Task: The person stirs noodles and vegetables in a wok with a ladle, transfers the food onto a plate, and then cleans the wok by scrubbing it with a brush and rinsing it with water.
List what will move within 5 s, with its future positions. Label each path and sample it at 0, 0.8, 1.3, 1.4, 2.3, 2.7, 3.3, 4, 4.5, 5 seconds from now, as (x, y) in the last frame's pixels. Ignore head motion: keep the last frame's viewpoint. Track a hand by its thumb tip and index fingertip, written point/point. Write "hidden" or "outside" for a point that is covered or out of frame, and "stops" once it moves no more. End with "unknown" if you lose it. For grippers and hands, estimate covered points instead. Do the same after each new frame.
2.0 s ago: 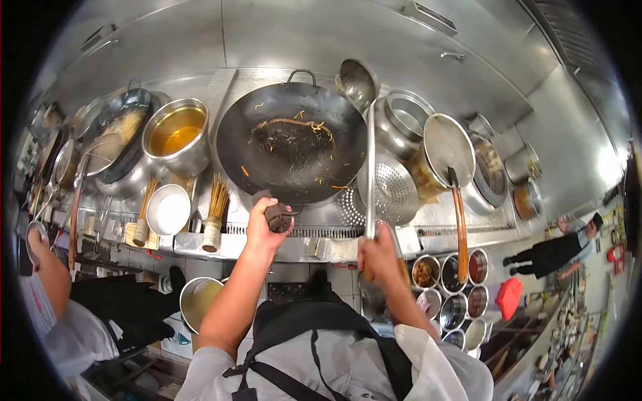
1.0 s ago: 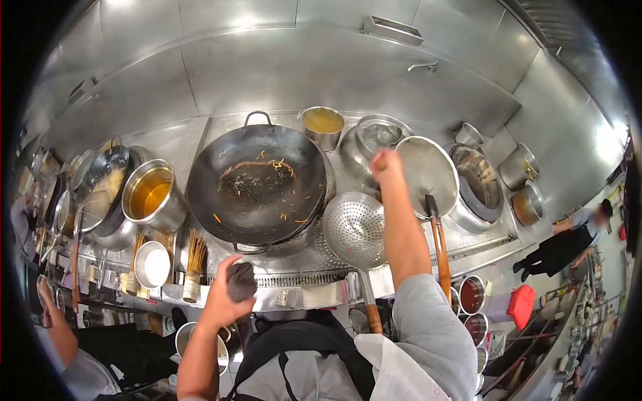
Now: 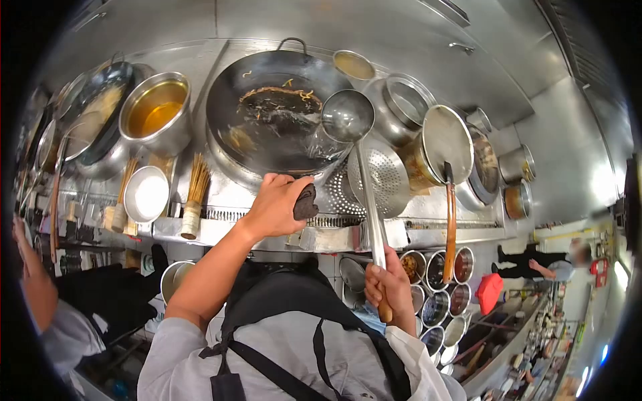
steel ladle with wooden grip: (347, 116) (415, 95) (371, 94) (330, 124) (411, 96) (425, 96) (303, 131) (301, 124) (270, 125) (259, 118)
dark folded cloth: (305, 202) (306, 196) (307, 197) (307, 196) (300, 193) (302, 193) (291, 185) (256, 203) (266, 195) (209, 185)
bamboo wok brush: (195, 197) (195, 197) (195, 197) (195, 197) (195, 197) (195, 197) (195, 197) (195, 197) (195, 197) (221, 171)
left hand: (303, 216)/(311, 179) (305, 213)/(311, 173) (306, 213)/(311, 173) (306, 214)/(311, 174) (303, 212)/(304, 170) (304, 212)/(307, 170) (301, 188)/(301, 160) (240, 197)/(265, 169) (262, 186)/(283, 177) (202, 174)/(230, 165)
right hand: (374, 264)/(377, 240) (432, 96)/(436, 101) (425, 195)/(411, 184) (397, 198)/(379, 189) (408, 109)/(411, 112) (439, 112)/(441, 117) (369, 193)/(356, 193) (387, 264)/(392, 246) (295, 245)/(284, 219) (248, 199)/(236, 186)

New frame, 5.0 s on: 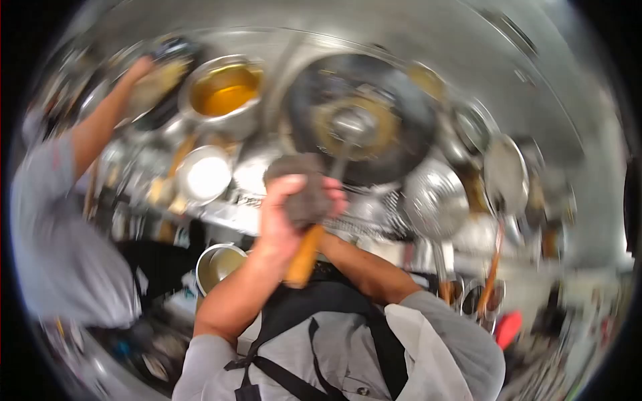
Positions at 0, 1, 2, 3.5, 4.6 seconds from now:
steel ladle with wooden grip: (353, 126) (363, 132) (358, 126) (434, 203) (434, 203)
dark folded cloth: (299, 188) (322, 213) (334, 247) (388, 204) (378, 206)
bamboo wok brush: (302, 167) (372, 125) (389, 100) (489, 205) (355, 113)
left hand: (296, 177)/(322, 171) (317, 205)/(339, 199) (318, 266)/(328, 227) (395, 229)/(406, 189) (374, 224)/(383, 181)
right hand: (321, 203)/(308, 186) (382, 139)/(379, 125) (421, 116)/(422, 105) (489, 235)/(495, 220) (366, 114)/(370, 108)

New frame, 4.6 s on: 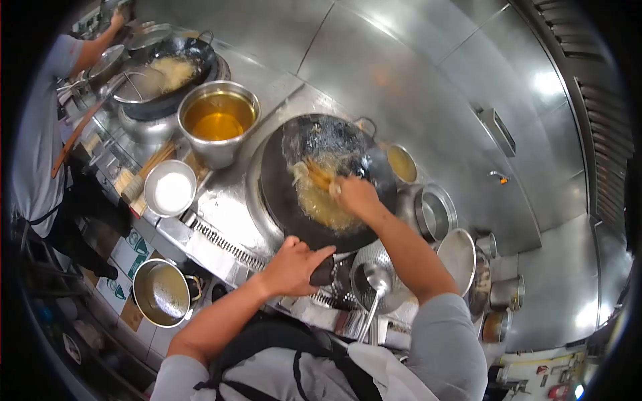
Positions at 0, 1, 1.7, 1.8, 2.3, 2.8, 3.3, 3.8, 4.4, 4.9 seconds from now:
dark folded cloth: (322, 271) (322, 270) (324, 274) (325, 273) (324, 273) (324, 272) (322, 269) (322, 273) (333, 280) (331, 275)
bamboo wok brush: (324, 179) (314, 155) (317, 215) (335, 204) (327, 150) (293, 174) (312, 156) (366, 150) (359, 174) (345, 151)
left hand: (315, 286)/(332, 250) (318, 287)/(332, 248) (315, 287)/(330, 250) (315, 286)/(330, 249) (314, 287)/(331, 250) (318, 286)/(333, 249) (317, 283)/(332, 248) (316, 286)/(332, 251) (328, 291)/(343, 255) (327, 289)/(339, 252)
right hand: (334, 183)/(340, 179) (324, 174)/(325, 165) (333, 233)/(336, 213) (346, 213)/(348, 201) (334, 174)/(339, 160) (310, 196)/(316, 184) (315, 178)/(323, 168) (371, 167)/(374, 161) (367, 186)/(370, 181) (356, 170)/(360, 161)

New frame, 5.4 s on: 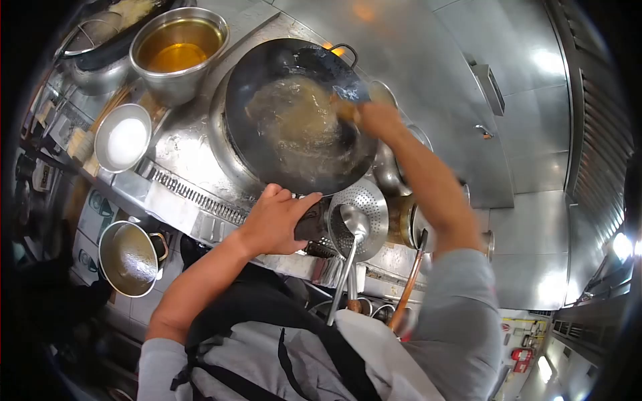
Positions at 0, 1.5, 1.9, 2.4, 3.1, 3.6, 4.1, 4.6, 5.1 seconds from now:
large black wok: (301, 116) (296, 121) (312, 127) (304, 125) (304, 124) (294, 126) (302, 125) stops
dark folded cloth: (310, 223) (307, 222) (300, 217) (304, 219) (302, 217) (301, 217) (297, 212) (299, 217) (301, 217)
bamboo wok brush: (346, 110) (303, 105) (314, 162) (326, 129) (288, 84) (335, 98) (280, 86) (305, 109) (307, 117)
left hand: (304, 239)/(319, 196) (299, 233)/(316, 191) (298, 234)/(314, 193) (297, 235)/(313, 195) (297, 233)/(311, 189) stops
right hand: (359, 127)/(360, 121) (311, 106)/(316, 94) (329, 163)/(325, 145) (337, 130)/(336, 119) (296, 102)/(305, 90) (348, 104)/(351, 102) (290, 106)/(298, 91) (317, 122)/(323, 113) (323, 133)/(327, 121)

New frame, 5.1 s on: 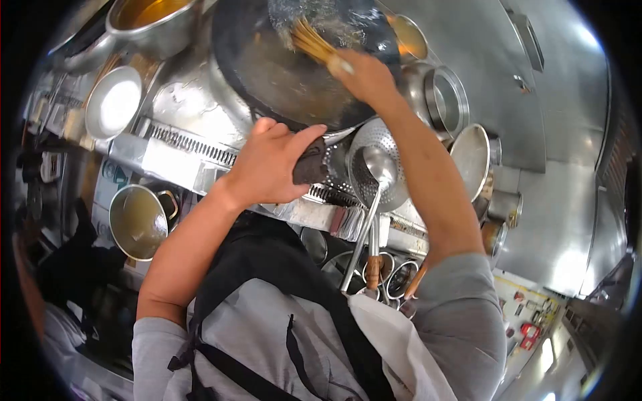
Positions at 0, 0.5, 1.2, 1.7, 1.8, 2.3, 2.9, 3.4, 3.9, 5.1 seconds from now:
large black wok: (306, 54) (325, 58) (353, 63) (342, 56) (334, 52) (336, 63) (314, 59) (311, 53) (316, 56) (320, 55)
dark folded cloth: (310, 162) (302, 154) (296, 156) (244, 152) (254, 132) (263, 148) (206, 150) (204, 151) (203, 170) (260, 141)
bamboo wok brush: (319, 47) (267, 29) (490, 167) (344, 188) (318, 207) (329, 198) (348, 209) (344, 189) (340, 186) (433, 198)
left hand: (307, 176)/(324, 127) (297, 174)/(318, 124) (300, 180)/(303, 138) (251, 119)/(252, 127) (265, 101)/(263, 110) (274, 128)/(277, 132) (213, 136)/(216, 133) (216, 144)/(213, 123) (218, 168)/(213, 132) (267, 121)/(264, 122)
right hand: (339, 64)/(344, 51) (282, 52)/(291, 39) (453, 201)/(480, 190) (325, 235)/(352, 209) (317, 237)/(338, 211) (320, 249)/(344, 224) (335, 260)/(359, 234) (336, 252)/(359, 217) (341, 247)/(360, 205) (417, 238)/(429, 217)

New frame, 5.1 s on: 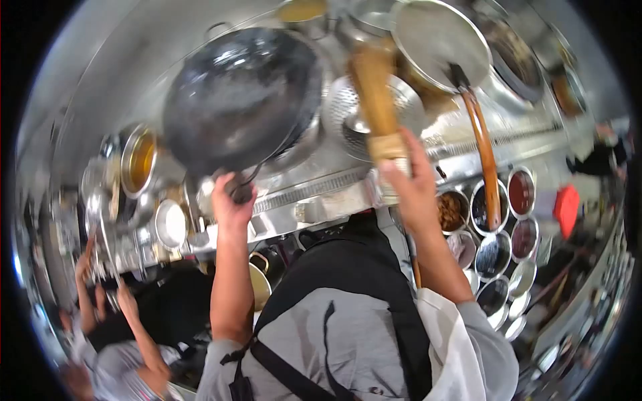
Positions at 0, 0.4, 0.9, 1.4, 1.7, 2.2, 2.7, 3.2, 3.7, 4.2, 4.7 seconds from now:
large black wok: (243, 100) (230, 108) (233, 104) stops
steel ladle with wooden grip: (359, 122) (359, 122) (359, 122) (359, 122) (359, 122) (366, 33) (370, 6) outside (285, 17) (360, 4) outside
dark folded cloth: (237, 187) (238, 216) (266, 304) (241, 270) (238, 223) (259, 181) (258, 183) (263, 182) (260, 183) stops
bamboo wok brush: (379, 110) (238, 135) (217, 200) (212, 208) stops
left hand: (228, 175)/(231, 176) (225, 206)/(239, 199) (260, 304)/(256, 290) (241, 271)/(238, 247) (249, 241)/(241, 199) (269, 197)/(253, 159) (268, 196)/(248, 159) stops
right hand: (380, 164)/(396, 130) (261, 216)/(264, 141) (213, 219)/(211, 205) (280, 221)/(275, 205) (375, 233)/(379, 208) (386, 201)/(389, 179) (365, 4)/(369, 4) (325, 70)/(308, 69) (338, 141)/(344, 125) outside (354, 17)/(353, 19)

